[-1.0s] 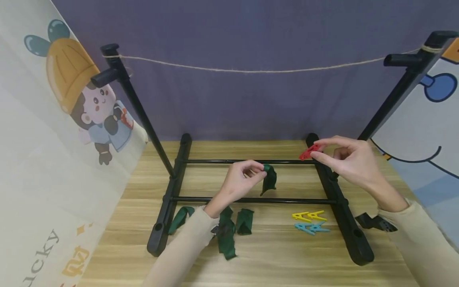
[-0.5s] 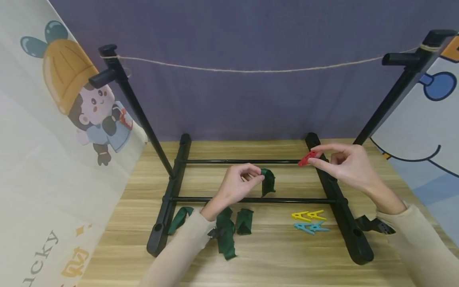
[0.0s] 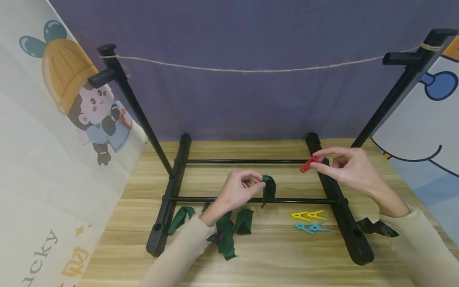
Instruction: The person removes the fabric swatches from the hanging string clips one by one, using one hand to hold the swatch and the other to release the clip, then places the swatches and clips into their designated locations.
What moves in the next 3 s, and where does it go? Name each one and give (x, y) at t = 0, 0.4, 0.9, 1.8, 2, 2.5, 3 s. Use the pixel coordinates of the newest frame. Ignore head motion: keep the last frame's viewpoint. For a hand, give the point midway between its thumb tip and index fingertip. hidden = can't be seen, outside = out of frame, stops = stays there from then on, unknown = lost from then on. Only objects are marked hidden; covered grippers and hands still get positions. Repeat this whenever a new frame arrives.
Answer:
dark green fabric swatch: (269, 189) (271, 194) (271, 200) (268, 212) (268, 213) (266, 221) (267, 223)
red plastic clothespin: (309, 164) (309, 169) (309, 177) (310, 190) (310, 194) (314, 203) (311, 215)
left hand: (267, 185) (269, 190) (269, 198) (266, 211) (266, 213) (264, 219) (263, 220)
right hand: (317, 163) (316, 169) (316, 177) (318, 193) (319, 197) (323, 206) (322, 216)

